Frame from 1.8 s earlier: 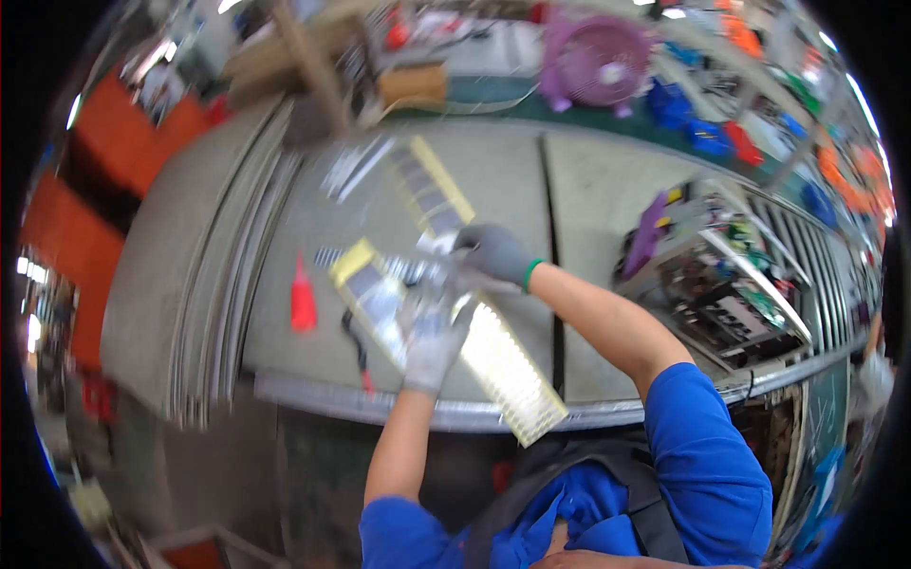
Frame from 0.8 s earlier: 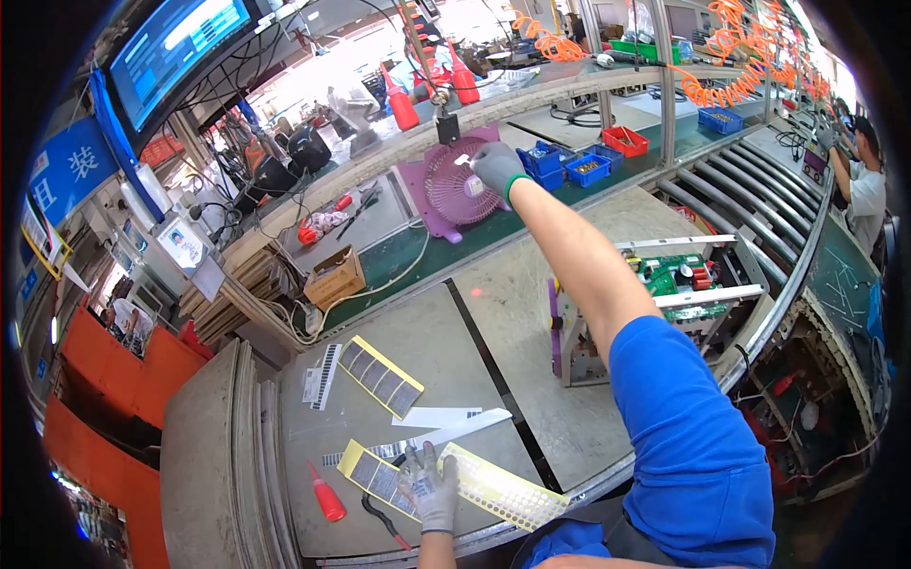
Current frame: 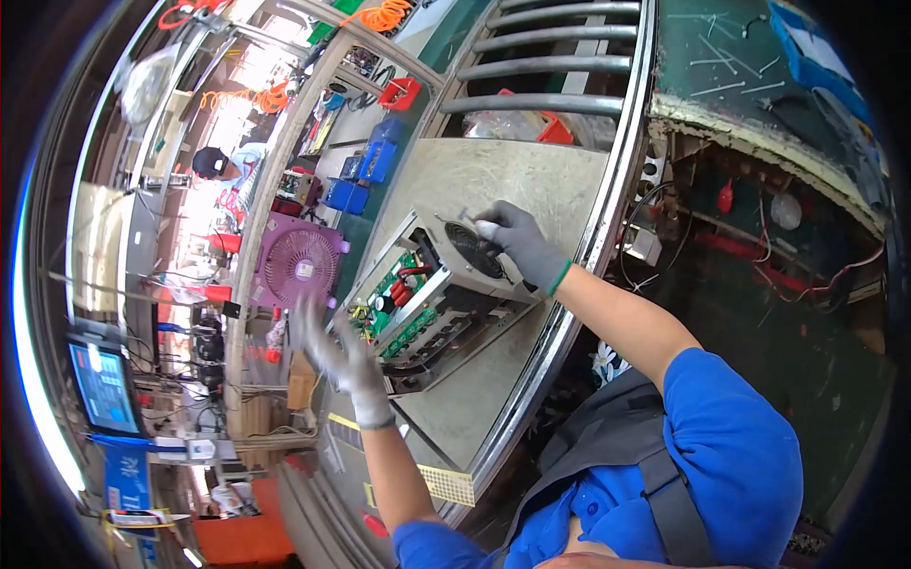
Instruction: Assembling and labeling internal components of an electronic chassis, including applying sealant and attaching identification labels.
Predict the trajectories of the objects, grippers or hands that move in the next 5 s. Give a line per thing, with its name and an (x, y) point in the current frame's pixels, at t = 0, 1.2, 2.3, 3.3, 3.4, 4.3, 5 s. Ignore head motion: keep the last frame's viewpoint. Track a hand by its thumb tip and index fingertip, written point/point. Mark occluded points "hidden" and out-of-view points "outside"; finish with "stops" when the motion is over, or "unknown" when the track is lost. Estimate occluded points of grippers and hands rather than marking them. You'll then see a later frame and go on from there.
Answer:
yellow sheet of silver labels: hidden hidden (392, 496) (431, 491) stops
small white barcode label: (464, 215) (411, 220) hidden hidden hidden hidden hidden
thin metal tweezers: (475, 223) (480, 211) (438, 472) (407, 480) stops
yellow sheet of round stickers: (447, 485) (447, 485) (419, 468) (403, 456) stops
left hand: (340, 314)/(311, 294) (423, 220)/(412, 204) (421, 490)/(405, 490) (410, 487)/(409, 490) stops
right hand: (478, 222)/(478, 220) (486, 219)/(486, 217) (439, 472)/(437, 467) (414, 482)/(413, 476) stops

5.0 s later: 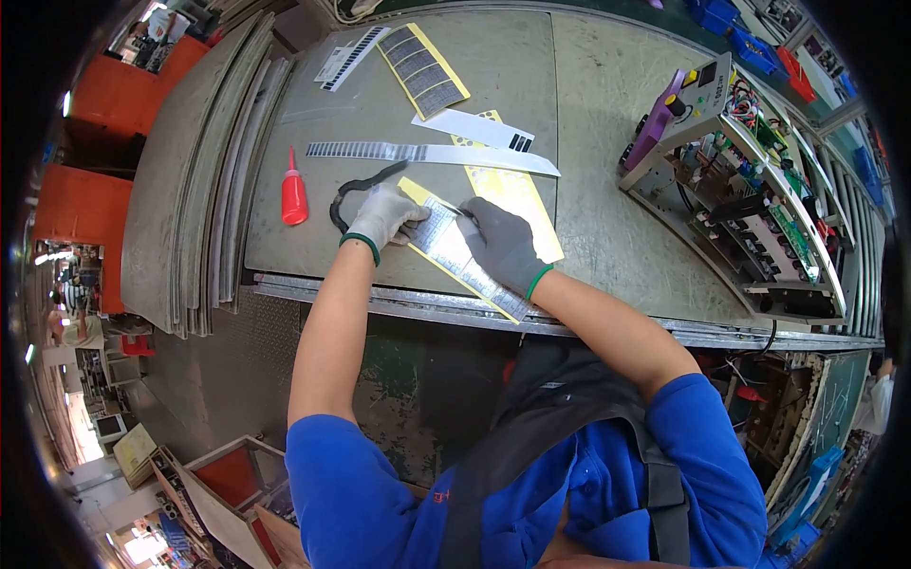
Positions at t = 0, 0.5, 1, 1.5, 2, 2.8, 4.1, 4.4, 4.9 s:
left hand: (428, 211)/(418, 210) (429, 212)/(419, 211) (430, 210)/(418, 211) (428, 211)/(419, 209) (426, 211)/(418, 214) (427, 211)/(418, 214) (426, 232)/(386, 202) (468, 247)/(425, 196) (474, 246)/(428, 195)
right hand: (462, 222)/(464, 214) (464, 220)/(467, 212) (463, 222)/(465, 216) (464, 221)/(466, 213) (463, 221)/(464, 215) (463, 220)/(466, 213) (465, 216)/(468, 207) (469, 215)/(472, 211) (475, 241)/(482, 222)

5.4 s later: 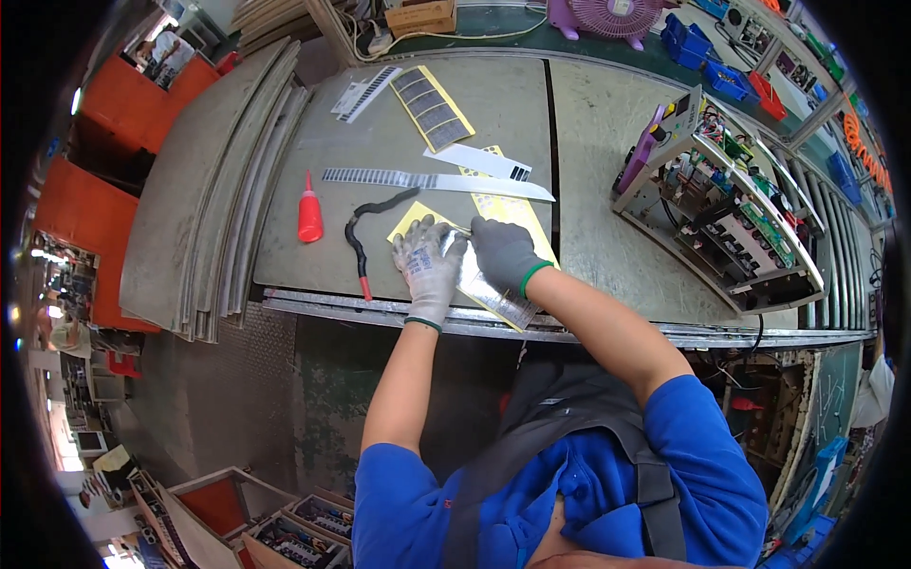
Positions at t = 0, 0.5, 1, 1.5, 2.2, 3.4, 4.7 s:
open metal electronics chassis: (722, 202) (722, 202) (722, 202) (722, 202) (722, 202) (725, 238) (657, 143)
yellow sheet of silver labels: (467, 270) (433, 259) (438, 252) stops
silver rating label: (450, 239) (368, 229) (650, 259) (774, 332) (785, 342) (775, 341) (736, 275)
thin metal tweezers: (463, 232) (447, 259) (459, 259) (472, 258) stops
left hand: (462, 244)/(445, 229) (351, 218)/(354, 218) (589, 347)/(615, 305) (772, 332)/(776, 321) (812, 316)/(819, 286) (743, 303)/(718, 316) (687, 218)/(678, 186)
right hand: (480, 246)/(481, 238) (456, 275)/(458, 258) (665, 260)/(626, 254) (789, 348)/(775, 315) (787, 358)/(786, 353) (785, 344)/(783, 325) (763, 277)/(754, 261)

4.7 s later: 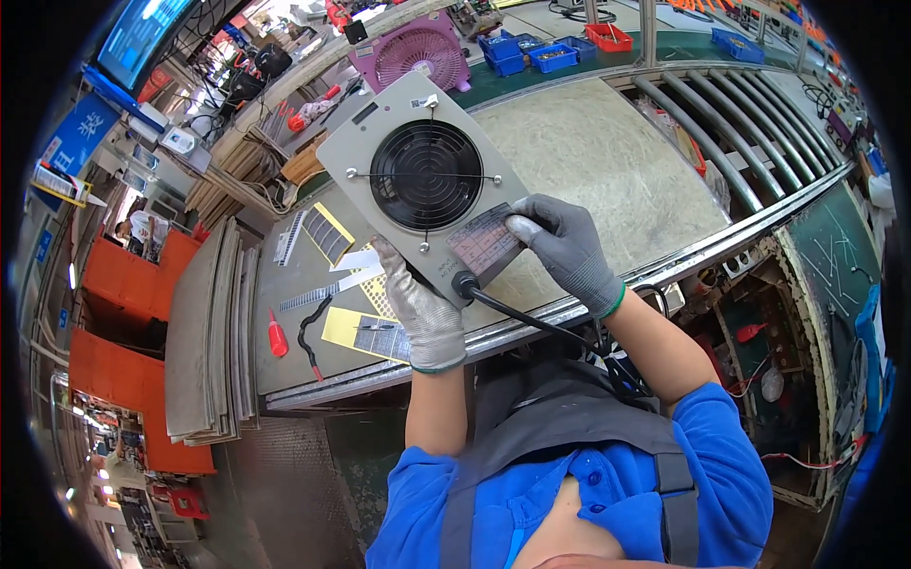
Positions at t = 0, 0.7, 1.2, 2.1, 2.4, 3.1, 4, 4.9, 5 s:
open metal electronics chassis: (423, 185) (422, 185) (412, 191) (408, 195) (407, 196) (405, 206) (508, 196) (533, 242) (566, 235)
left hand: (374, 243)/(399, 218) (378, 245)/(407, 223) (378, 248)/(402, 223) (379, 252)/(400, 223) (394, 250)/(392, 221) (374, 262)/(388, 230) (394, 165)/(393, 149) (450, 333)/(427, 306) (394, 309)/(377, 302)
right hand: (514, 223)/(509, 215) (510, 225)/(509, 217) (514, 228)/(508, 221) (507, 233)/(509, 219) (494, 231)/(514, 225) (560, 199)/(552, 178) (600, 159)/(600, 137) (685, 277)/(683, 270) (692, 280)/(689, 273)

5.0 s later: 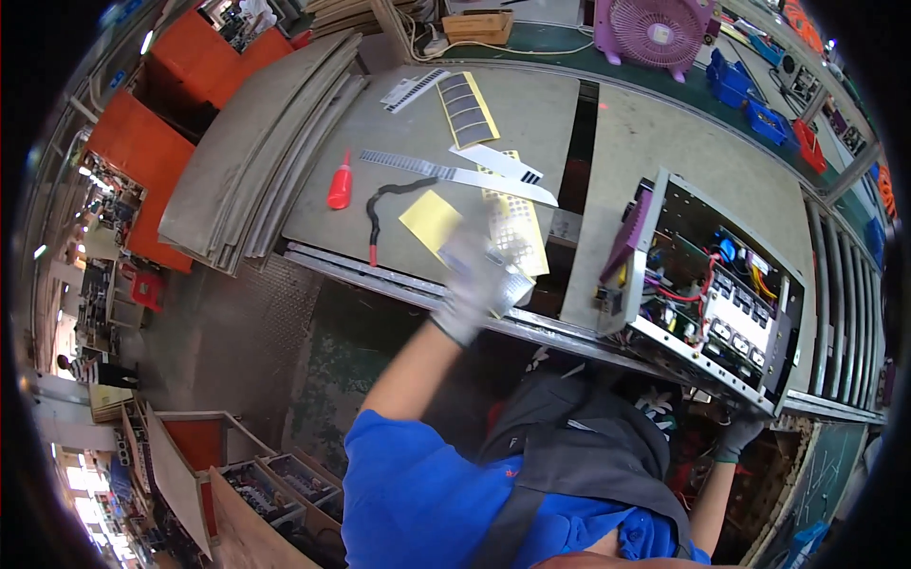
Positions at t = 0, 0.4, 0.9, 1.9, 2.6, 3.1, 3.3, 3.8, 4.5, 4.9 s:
open metal electronics chassis: (705, 292) (735, 304) (735, 304) (692, 284) (697, 276) (690, 286) (685, 288) (687, 286) (699, 230) (701, 228)
red sealant squeeze bottle: (340, 185) (321, 178) (808, 369) (732, 179) (724, 175) (711, 190) (703, 187) (698, 194) (737, 202) (734, 200)
left hand: (515, 250)/(499, 229) (330, 184)/(319, 184) (751, 406)/(769, 371) (636, 180)/(626, 157) (641, 176)/(625, 157) (627, 181)/(616, 159) (617, 184)/(608, 160) (624, 174)/(616, 160) (617, 195)/(611, 167) (615, 198)/(607, 171)
right hand: (752, 404)/(752, 394) (754, 454)/(780, 439) (773, 386)/(800, 369) (709, 186)/(733, 182) (696, 185)/(718, 185) (681, 201)/(702, 191) (668, 198)/(690, 186) (665, 201)/(685, 195) (736, 208)/(748, 211) (726, 206)/(740, 210)

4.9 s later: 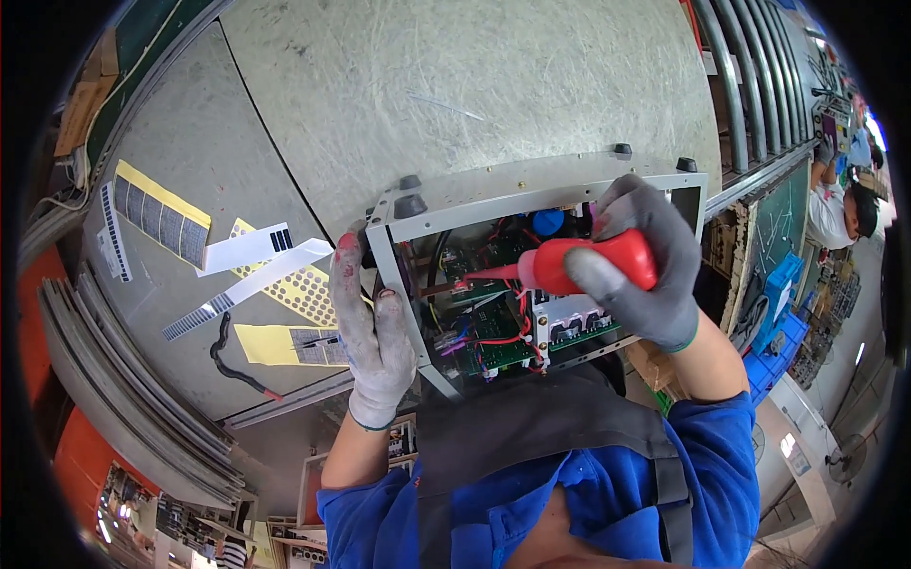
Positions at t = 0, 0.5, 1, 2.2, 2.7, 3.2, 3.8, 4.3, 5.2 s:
open metal electronics chassis: (530, 284) (517, 275) (526, 285) (573, 292) (578, 293) (587, 278) (586, 275) (605, 298) (553, 279)
red sealant squeeze bottle: (584, 263) (512, 265) (506, 274) (699, 274) (723, 295) (717, 284) (728, 285) (746, 269) (680, 332)
left hand: (389, 296)/(347, 244) (392, 297)/(352, 246) (391, 298)/(352, 247) (558, 226)/(562, 159) (554, 221)/(559, 160) (549, 213)/(550, 157) (541, 204)/(551, 152) (593, 230)/(666, 189) (627, 204)/(627, 165)
right hand: (568, 265)/(598, 242) (487, 274)/(517, 255) (477, 275)/(505, 259) (685, 260)/(714, 265) (710, 289)/(738, 289) (709, 278)/(728, 269) (717, 276)/(737, 271) (751, 266)/(776, 267) (653, 309)/(690, 327)

